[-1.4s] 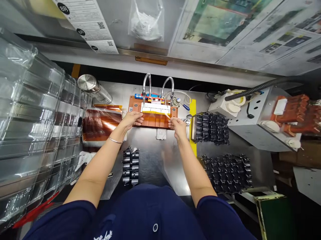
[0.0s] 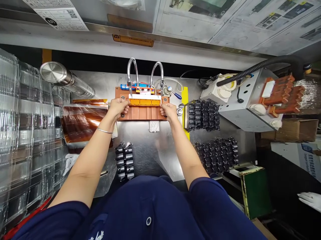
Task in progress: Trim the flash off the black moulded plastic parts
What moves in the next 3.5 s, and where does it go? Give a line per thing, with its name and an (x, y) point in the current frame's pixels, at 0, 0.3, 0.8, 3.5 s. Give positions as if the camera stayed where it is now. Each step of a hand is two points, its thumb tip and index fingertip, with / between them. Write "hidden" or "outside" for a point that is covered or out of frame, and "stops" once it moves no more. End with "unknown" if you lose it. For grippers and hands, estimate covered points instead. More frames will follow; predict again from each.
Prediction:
black moulded plastic part: (129, 161) (129, 161) (132, 153) (145, 130)
left hand: (129, 102)/(127, 103) (124, 104)/(123, 106) (112, 120)/(112, 121) (133, 139)/(128, 130)
right hand: (159, 103)/(163, 106) (149, 120)/(151, 122) (127, 163)/(132, 148) (162, 138)/(163, 124)

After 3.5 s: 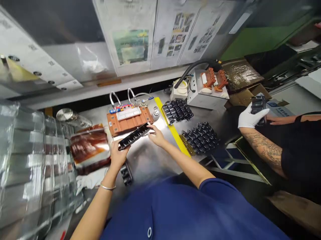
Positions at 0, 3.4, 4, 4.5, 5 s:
black moulded plastic part: (134, 136) hidden hidden (157, 172) outside

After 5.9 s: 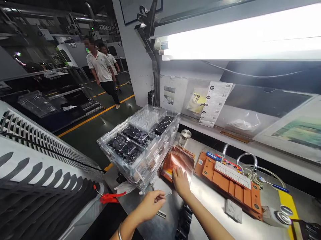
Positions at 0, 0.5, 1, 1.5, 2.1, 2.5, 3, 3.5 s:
orange film strip: hidden (177, 164) (184, 179) (177, 178) (176, 188) (199, 191) outside outside
left hand: (165, 202)/(167, 196) (169, 182)/(169, 183) (174, 176)/(172, 176) (178, 188)/(181, 188) (180, 192)/(186, 197) (175, 186)/(177, 188) (169, 163)/(169, 161) (220, 190)/(221, 188)
right hand: (176, 179)/(173, 170) (181, 174)/(177, 170) (183, 192)/(175, 185) (178, 184)/(176, 182) (181, 193)/(179, 192) (214, 199)/(215, 202) outside outside

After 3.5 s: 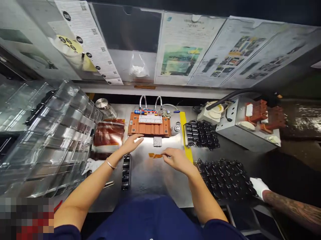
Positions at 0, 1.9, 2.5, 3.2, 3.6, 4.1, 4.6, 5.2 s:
black moulded plastic part: (126, 172) (126, 172) (126, 172) (126, 172) (126, 172) (126, 172) (134, 166) (149, 133)
orange film strip: (156, 155) (147, 126) (151, 121) stops
left hand: (139, 138)/(142, 135) (139, 124)/(134, 127) (141, 122)/(138, 123) (142, 122)/(138, 122) (142, 122)/(137, 123) (131, 130)/(130, 130) (128, 135)/(127, 136) (146, 136)/(147, 132)
right hand: (166, 155)/(161, 156) (158, 126)/(159, 128) (162, 124)/(163, 125) (162, 124)/(163, 125) (162, 124)/(163, 125) (130, 162)/(139, 152) (132, 174)/(136, 165) (152, 136)/(148, 132)

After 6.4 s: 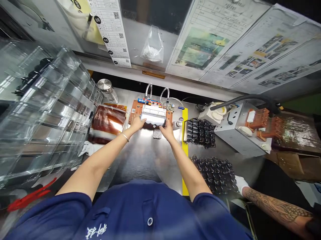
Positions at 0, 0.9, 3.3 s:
black moulded plastic part: (153, 119) (136, 169) hidden
left hand: (145, 120)/(141, 115) (116, 182)/(121, 181) unknown

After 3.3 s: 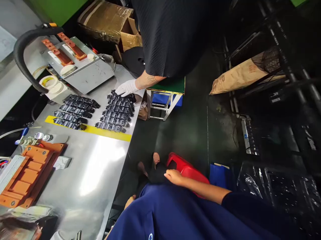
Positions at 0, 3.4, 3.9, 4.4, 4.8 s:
right hand: (165, 175)/(167, 175) (139, 171)/(133, 165) (107, 174)/(108, 174) (110, 173)/(110, 173) (110, 173)/(112, 173)

